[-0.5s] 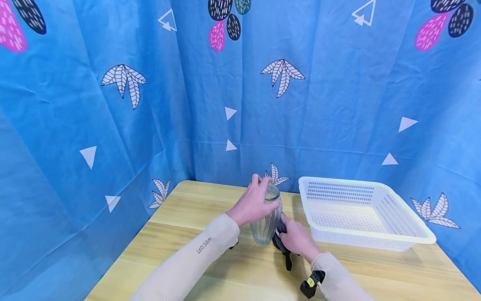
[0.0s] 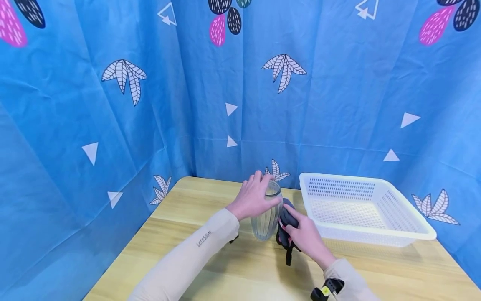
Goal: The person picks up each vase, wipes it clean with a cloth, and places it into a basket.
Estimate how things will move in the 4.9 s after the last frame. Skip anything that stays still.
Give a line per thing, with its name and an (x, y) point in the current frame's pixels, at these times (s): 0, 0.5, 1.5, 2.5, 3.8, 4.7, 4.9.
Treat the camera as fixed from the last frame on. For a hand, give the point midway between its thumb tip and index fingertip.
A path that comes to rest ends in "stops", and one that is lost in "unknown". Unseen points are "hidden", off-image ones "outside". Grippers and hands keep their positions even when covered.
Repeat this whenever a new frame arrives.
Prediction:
dark gray cloth: (286, 226) (287, 202) (288, 220) (281, 232) (284, 216) (286, 227) (287, 218)
right hand: (282, 215) (288, 196) (286, 211) (280, 219) (282, 205) (285, 214) (287, 206)

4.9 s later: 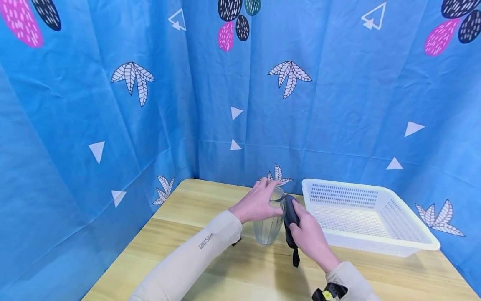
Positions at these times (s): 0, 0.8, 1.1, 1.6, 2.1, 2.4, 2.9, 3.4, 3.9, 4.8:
dark gray cloth: (290, 222) (283, 238) (283, 239) (291, 229) (290, 220) (286, 236) (285, 242) (294, 229) (291, 220) (290, 237)
right hand: (290, 210) (281, 225) (283, 226) (290, 216) (288, 205) (283, 219) (285, 226) (292, 214) (288, 205) (288, 222)

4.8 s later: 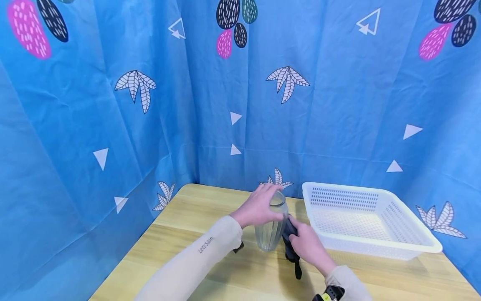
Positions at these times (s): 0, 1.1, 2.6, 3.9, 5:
dark gray cloth: (289, 239) (285, 240) (285, 239) (289, 222) (288, 242)
right hand: (287, 225) (281, 224) (281, 222) (287, 206) (286, 228)

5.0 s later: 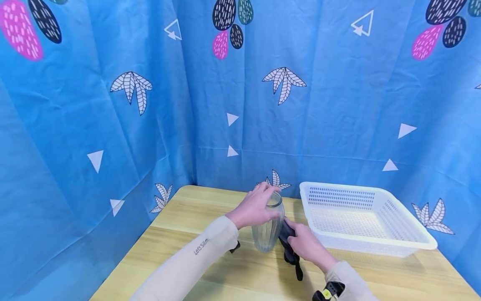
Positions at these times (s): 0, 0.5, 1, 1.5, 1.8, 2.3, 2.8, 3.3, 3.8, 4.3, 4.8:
dark gray cloth: (287, 242) (290, 216) (286, 234) (285, 245) (287, 233) (286, 230) (282, 245) (286, 240) (287, 214) (283, 237) (285, 242)
right hand: (284, 228) (287, 207) (281, 218) (281, 228) (286, 219) (282, 215) (278, 231) (283, 224) (285, 205) (278, 220) (282, 227)

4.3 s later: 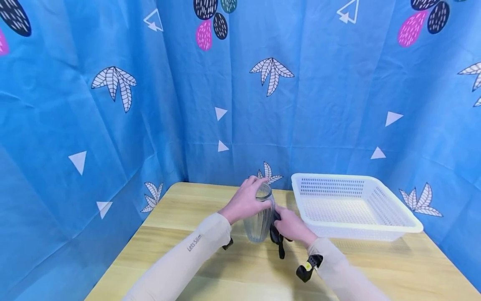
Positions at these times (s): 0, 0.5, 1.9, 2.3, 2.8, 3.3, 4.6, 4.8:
dark gray cloth: (275, 229) (277, 234) (275, 237) (278, 226) (279, 211) (275, 236) (277, 220) (275, 236)
right hand: (269, 213) (274, 219) (272, 223) (277, 214) (276, 198) (271, 228) (274, 205) (272, 221)

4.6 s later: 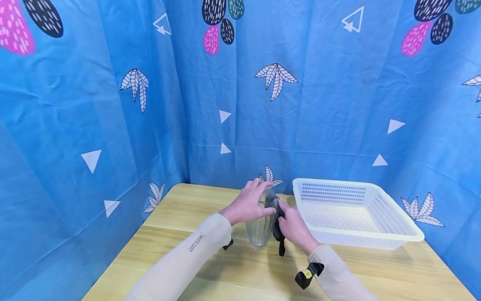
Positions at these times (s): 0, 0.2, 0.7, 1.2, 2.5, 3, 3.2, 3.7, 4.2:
dark gray cloth: (277, 222) (275, 238) (281, 233) (280, 210) (280, 228) (278, 225) (275, 238) (277, 238) (280, 216)
right hand: (275, 208) (272, 223) (280, 221) (279, 202) (278, 218) (275, 210) (271, 225) (276, 225) (280, 205)

